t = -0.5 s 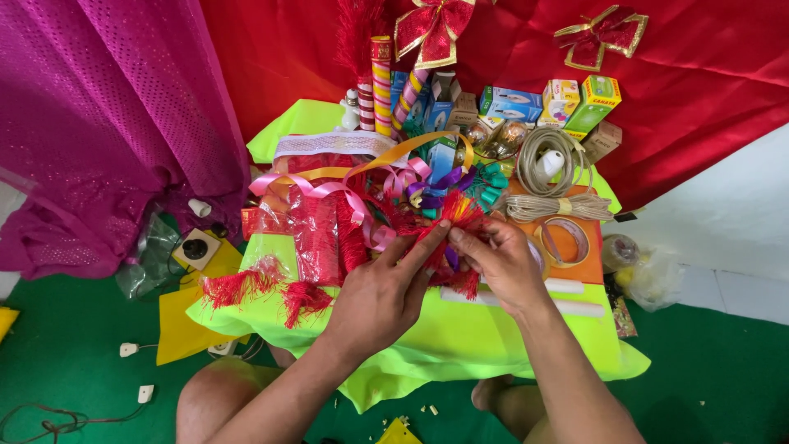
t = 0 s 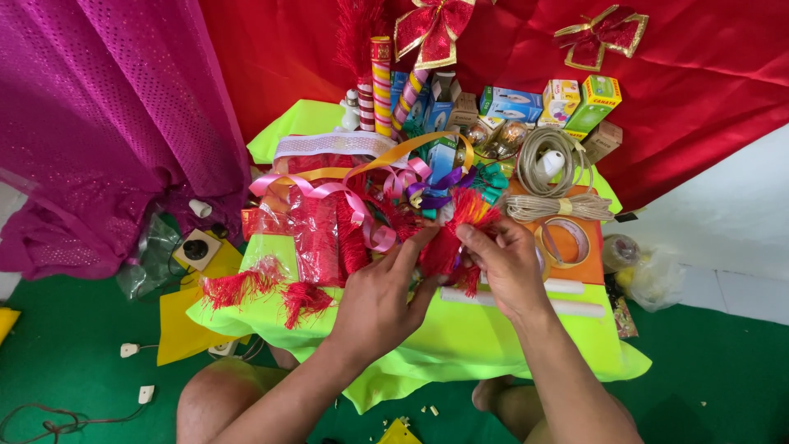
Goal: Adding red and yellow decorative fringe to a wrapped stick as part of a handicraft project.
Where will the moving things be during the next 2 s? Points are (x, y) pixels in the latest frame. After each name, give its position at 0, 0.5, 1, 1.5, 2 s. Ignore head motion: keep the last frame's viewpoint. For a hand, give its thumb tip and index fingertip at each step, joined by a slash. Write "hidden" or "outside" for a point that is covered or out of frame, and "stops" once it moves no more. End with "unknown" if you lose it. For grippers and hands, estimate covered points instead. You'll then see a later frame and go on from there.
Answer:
left hand: (431, 283)/(433, 229) (437, 275)/(446, 225) (430, 266)/(436, 216) (431, 273)/(439, 225) (430, 279)/(446, 230)

